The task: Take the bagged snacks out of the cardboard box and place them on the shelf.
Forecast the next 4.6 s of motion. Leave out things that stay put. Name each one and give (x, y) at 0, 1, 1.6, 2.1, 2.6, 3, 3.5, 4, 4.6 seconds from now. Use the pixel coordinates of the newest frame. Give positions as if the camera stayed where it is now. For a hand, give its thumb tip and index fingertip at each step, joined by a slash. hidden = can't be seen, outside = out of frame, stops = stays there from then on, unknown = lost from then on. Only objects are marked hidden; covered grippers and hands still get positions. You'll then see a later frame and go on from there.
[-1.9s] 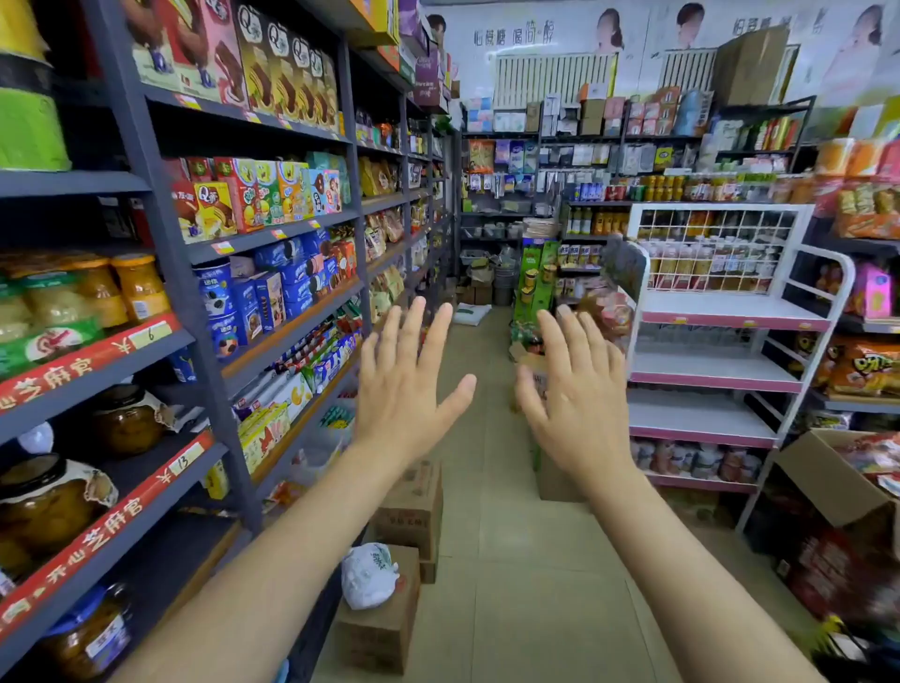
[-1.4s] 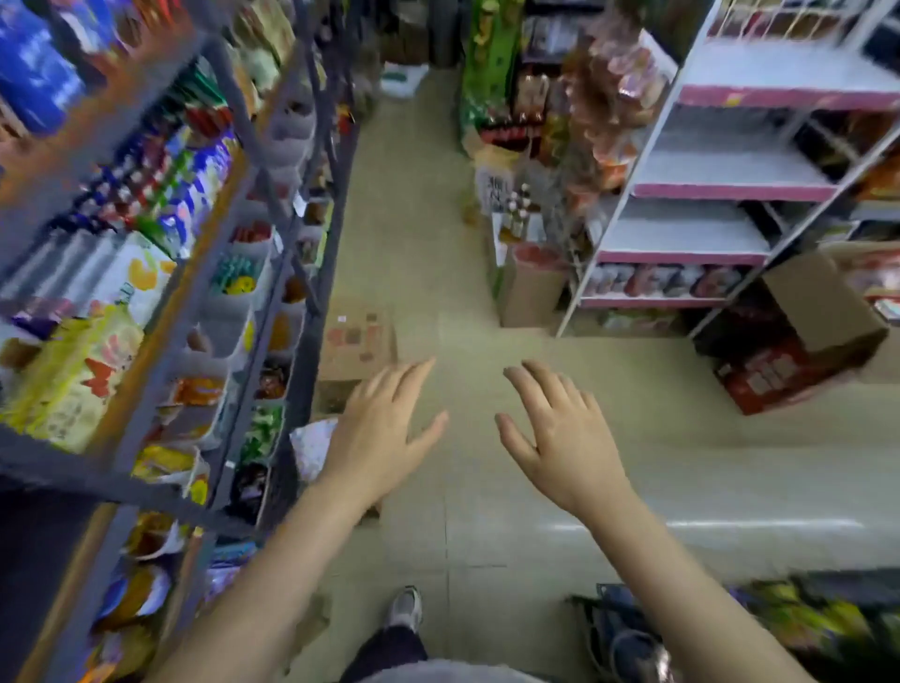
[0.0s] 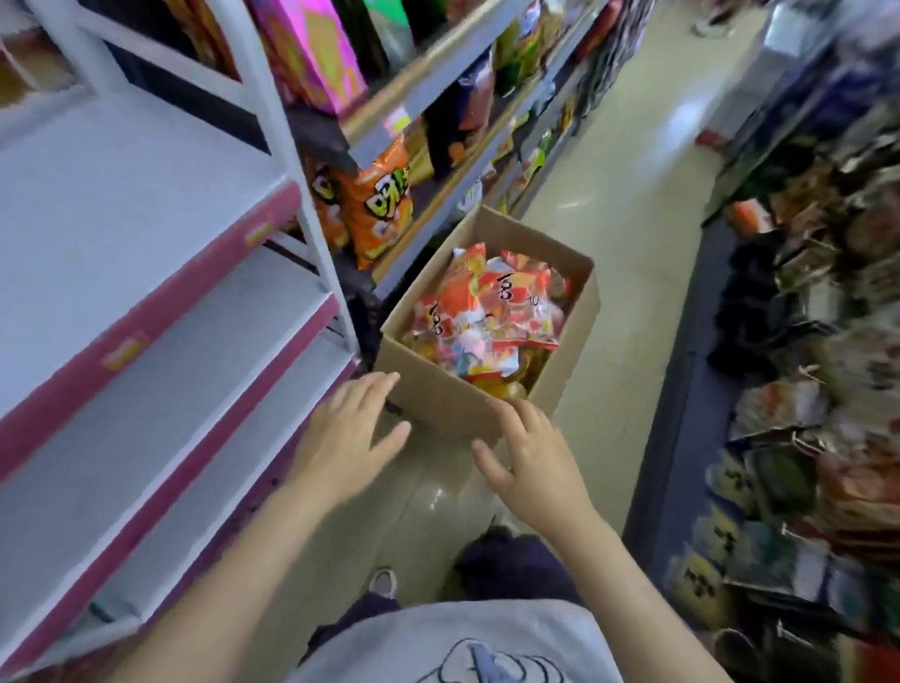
red-edged bag of mixed fruit jelly: (512, 304) (515, 301) (533, 265) (376, 381) (149, 486) (142, 471) (141, 462) (68, 506) (68, 506)
left hand: (406, 416)/(393, 368) (475, 315)/(470, 320) (536, 249)/(493, 259) (375, 367)/(326, 361) (86, 507)/(21, 536) (153, 542)/(89, 536) (123, 515)/(52, 514) (345, 405)/(334, 410) (481, 342)/(440, 348)
right hand: (476, 438)/(487, 396) (517, 293)/(529, 309) (549, 241)/(552, 248) (371, 316)/(369, 334) (135, 482)/(132, 421) (162, 517)/(143, 470) (138, 496)/(111, 453) (359, 364)/(361, 356) (466, 326)/(479, 330)

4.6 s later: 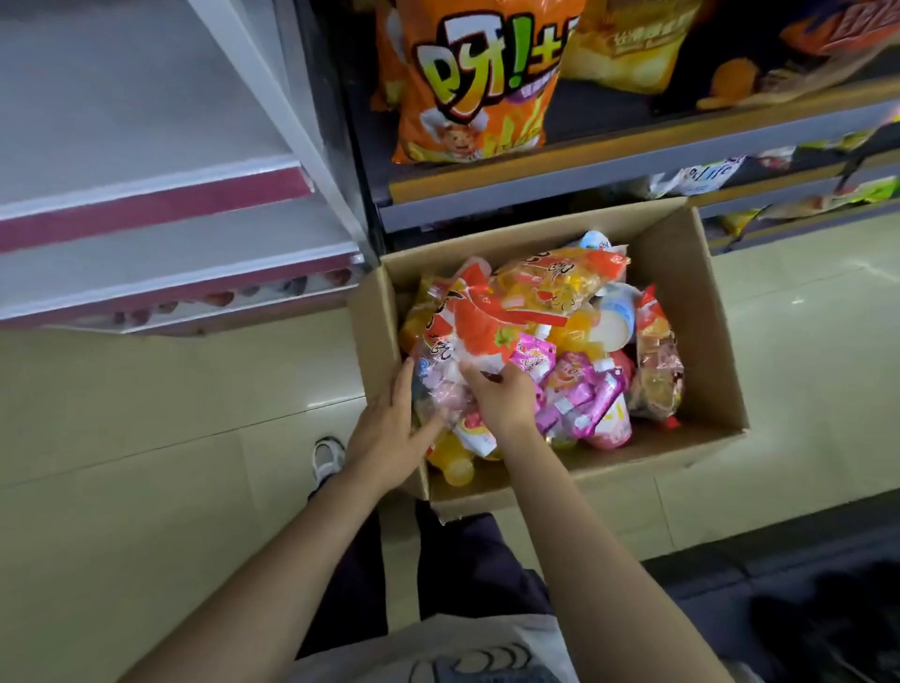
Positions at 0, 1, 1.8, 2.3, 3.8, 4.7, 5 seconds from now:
red-edged bag of pastel jelly: (461, 341) (99, 391) outside outside hidden outside outside
red-edged bag of orange jelly: (558, 280) (558, 280) (558, 280) (558, 280) (540, 310) (185, 374) outside
left hand: (450, 403)/(409, 353) (49, 398)/(79, 359) outside outside (493, 336)/(459, 323) (135, 401)/(126, 347) outside
right hand: (465, 359)/(476, 379) (28, 427)/(138, 345) outside outside (555, 345)/(581, 361) (121, 416)/(217, 362) outside

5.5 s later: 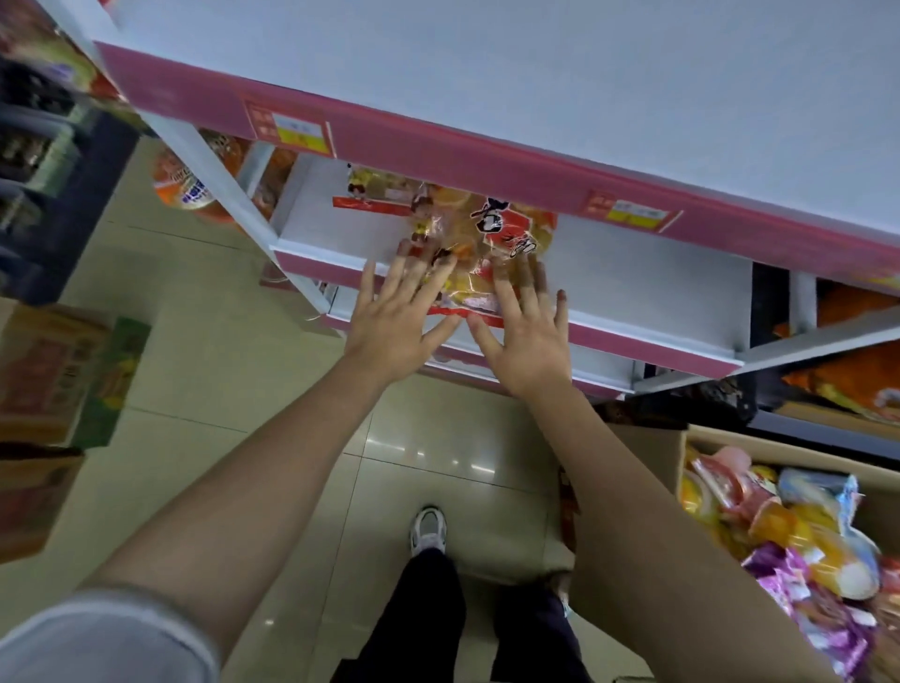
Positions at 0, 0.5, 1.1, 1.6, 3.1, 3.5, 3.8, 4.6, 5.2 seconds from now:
red-edged bag of orange jelly: (478, 253) (467, 245) (496, 234) stops
red-edged bag of assorted jelly: (894, 632) (894, 632) (894, 632) (899, 615) (604, 468) (467, 257) (462, 247) (404, 227) (422, 234)
left hand: (458, 312)/(447, 254) (456, 279)/(441, 220) (720, 529)/(699, 503) (885, 628)/(868, 559) (593, 441)/(558, 412) (439, 252)/(375, 186) (459, 311)/(450, 257) (434, 305)/(425, 257) (532, 406)/(512, 365)
right hand: (471, 313)/(500, 259) (475, 282)/(496, 228) (773, 551)/(774, 534) (884, 631)/outside (635, 479)/(631, 440) (500, 277)/(556, 224) (473, 295)/(495, 255) (460, 276)/(458, 228) (599, 395)/(594, 378)

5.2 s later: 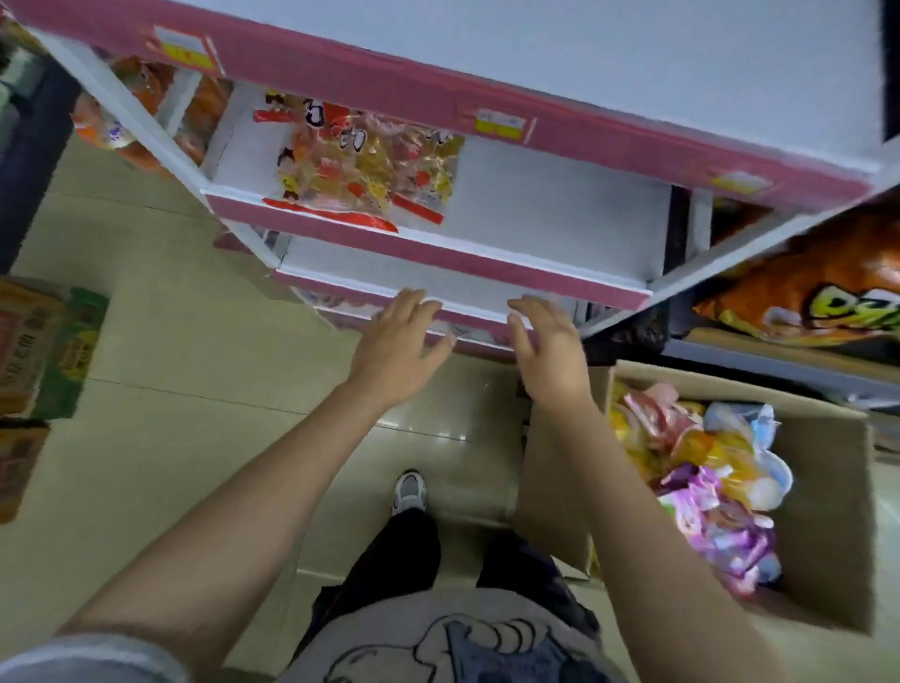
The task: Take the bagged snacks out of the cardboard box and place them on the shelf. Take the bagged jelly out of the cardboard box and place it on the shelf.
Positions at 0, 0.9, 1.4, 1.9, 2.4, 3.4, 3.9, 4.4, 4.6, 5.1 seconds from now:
pink spouted jelly pouch: (685, 510) (652, 525) (686, 532) (655, 477) (653, 476) (501, 358) (522, 225) (507, 213) (501, 212) (521, 195)
pink spouted jelly pouch: hidden (722, 492) (722, 492) (685, 495) (721, 515) (537, 371) (536, 229) (522, 212) (514, 207) (531, 194)
left hand: (453, 334)/(438, 300) (650, 498)/(597, 442) (707, 541)/(680, 498) (680, 470)/(656, 462) (677, 465)/(655, 455) (547, 387)/(537, 331) (521, 239)/(504, 214) (499, 251)/(502, 203) (499, 242)/(498, 186) (511, 249)/(496, 190)
right hand: (515, 322)/(513, 308) (662, 515)/(695, 512) (707, 520)/(715, 510) (706, 484)/(721, 472) (732, 486)/(760, 506) (547, 332)/(524, 344) (529, 251)/(564, 235) (514, 260)/(542, 215) (515, 244)/(541, 199) (536, 275)/(571, 232)

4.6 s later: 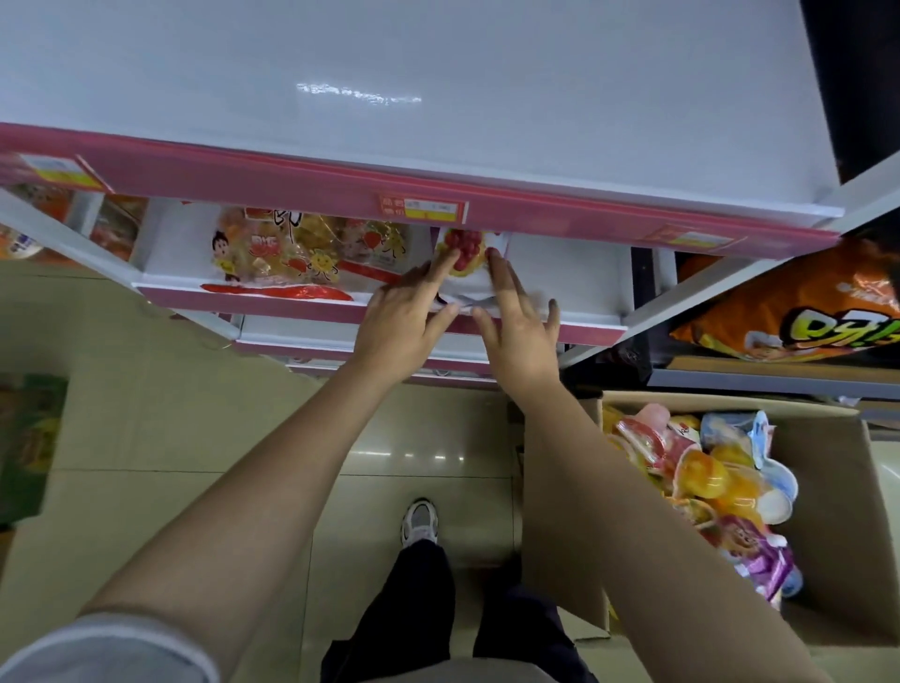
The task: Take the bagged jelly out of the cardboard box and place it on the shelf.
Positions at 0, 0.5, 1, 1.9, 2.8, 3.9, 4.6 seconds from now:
pink spouted jelly pouch: (458, 268) (477, 245) (477, 245) (477, 245) (477, 245) hidden hidden
pink spouted jelly pouch: (470, 265) (485, 252) (485, 252) (485, 252) (485, 252) hidden hidden
purple spouted jelly pouch: (740, 545) (740, 545) (740, 545) (759, 556) (667, 497) (449, 268) (463, 280)
purple spouted jelly pouch: (771, 566) (771, 566) (780, 563) (753, 568) (717, 518) (539, 272) (543, 264)
left hand: (459, 301)/(450, 243) (473, 309)/(448, 250) (723, 539)/(708, 533) (768, 567)/(741, 524) (681, 510)/(660, 486) (441, 290)/(405, 251) (464, 310)/(455, 304)
right hand: (477, 300)/(498, 250) (503, 333)/(534, 281) (758, 564)/(778, 568) (757, 589)/(768, 578) (755, 569)/(721, 500) (545, 299)/(568, 262) (506, 309)/(508, 295)

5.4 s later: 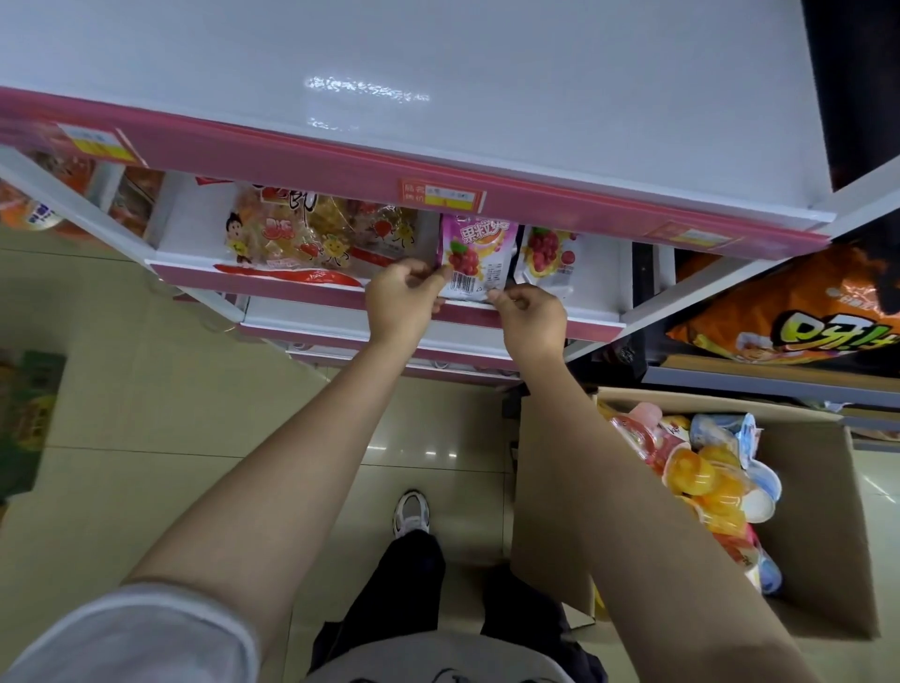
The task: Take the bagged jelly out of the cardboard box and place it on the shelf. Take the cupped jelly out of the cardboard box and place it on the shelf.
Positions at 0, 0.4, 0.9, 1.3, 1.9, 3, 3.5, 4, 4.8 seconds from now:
purple spouted jelly pouch: (475, 256) (483, 256) (488, 245) stops
orange jelly cup: hidden hidden hidden hidden (623, 538) (607, 518) (601, 517) (631, 489) outside
orange jelly cup: hidden hidden hidden hidden (625, 499) (630, 501) (629, 505) (700, 505) (753, 76)
left hand: (450, 267)/(439, 277) (477, 317)/(477, 251) (502, 295)/(479, 216) (505, 337)/(494, 304) (601, 517)/(579, 488) (614, 508)/(604, 493) (604, 510)/(594, 496) (640, 489)/(624, 466) (681, 93)/(608, 1)
right hand: (493, 285)/(495, 299) (518, 301)/(537, 281) (530, 304)/(543, 259) (550, 340)/(561, 313) (622, 534)/(644, 522) (645, 499)/(648, 480) (634, 498)/(643, 492) (709, 508)/(718, 514) (712, 122)/(787, 64)

